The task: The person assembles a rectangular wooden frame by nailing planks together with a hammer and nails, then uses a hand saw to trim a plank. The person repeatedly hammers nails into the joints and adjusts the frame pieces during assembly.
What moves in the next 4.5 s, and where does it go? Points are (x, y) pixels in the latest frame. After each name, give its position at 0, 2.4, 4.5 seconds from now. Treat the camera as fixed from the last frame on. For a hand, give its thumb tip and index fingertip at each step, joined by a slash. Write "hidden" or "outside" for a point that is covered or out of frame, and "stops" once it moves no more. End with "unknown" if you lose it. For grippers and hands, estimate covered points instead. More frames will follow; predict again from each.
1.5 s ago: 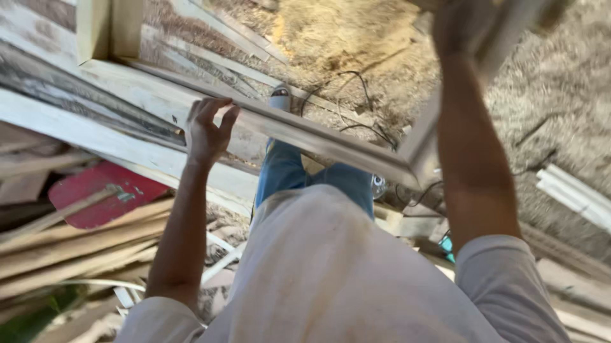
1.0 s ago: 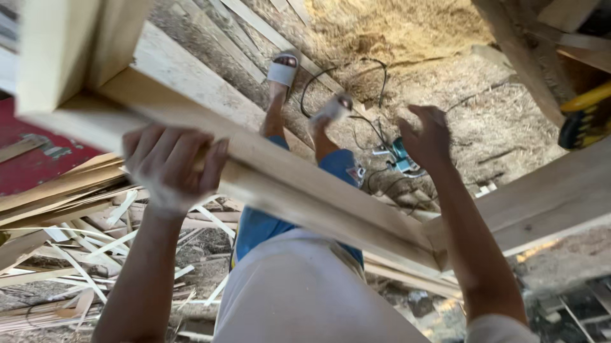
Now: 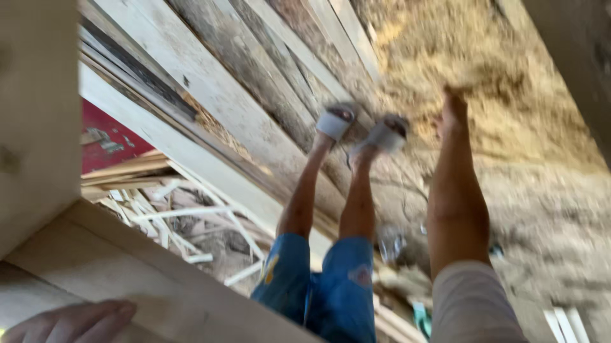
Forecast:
rectangular wooden frame: (143, 286) outside outside
left hand: (123, 336)/(133, 303) outside outside

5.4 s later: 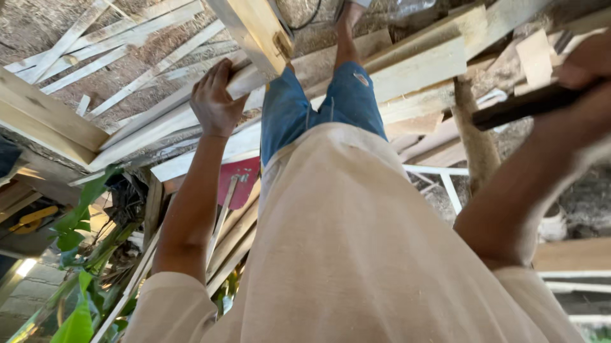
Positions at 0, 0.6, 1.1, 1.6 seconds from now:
rectangular wooden frame: (191, 110) (180, 109) (174, 122) (176, 120)
claw hammer with black handle: (535, 103) (353, 142) (330, 86) (359, 81)
left hand: (247, 86)/(228, 62) (247, 87)/(228, 64) (254, 82)/(231, 60) (270, 72)/(250, 52)
right hand: outside/(586, 23) (351, 87)/(354, 85) (375, 72)/(369, 90) (352, 86)/(356, 106)

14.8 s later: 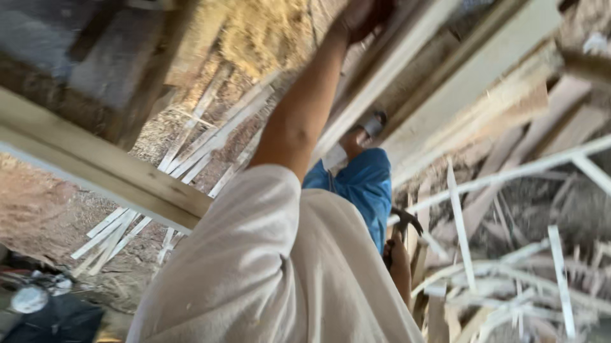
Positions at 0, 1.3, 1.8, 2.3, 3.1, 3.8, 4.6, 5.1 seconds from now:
rectangular wooden frame: hidden (220, 203) (146, 168) (50, 178) (54, 91) (98, 116) (111, 117) (90, 105)
claw hammer with black handle: (398, 238) (332, 253) (298, 299) (235, 295) (276, 254) (273, 234) (296, 309) (286, 290)
right hand: (398, 220)/(391, 232) (326, 251)/(323, 251) (308, 293)/(295, 290) (248, 266)/(243, 270) (279, 245)/(278, 239) (276, 219)/(271, 209) (305, 302)/(295, 298) (294, 282)/(281, 280)

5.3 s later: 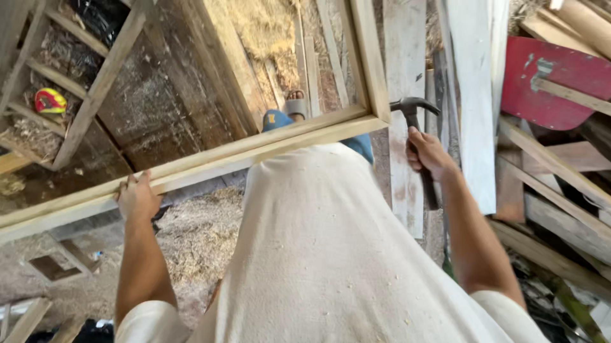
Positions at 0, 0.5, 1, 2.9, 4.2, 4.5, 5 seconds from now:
rectangular wooden frame: (210, 164) (205, 161) (209, 166) (224, 175) (225, 187) (230, 187) (231, 183)
claw hammer with black handle: (419, 145) (418, 146) (488, 151) (386, 203) (422, 140) (415, 139) (433, 144)
right hand: (415, 134)/(416, 145) (410, 126)/(409, 147) (491, 133)/(476, 145) (390, 192)/(381, 202) (415, 121)/(415, 140) (419, 118)/(421, 137) (421, 125)/(421, 143)

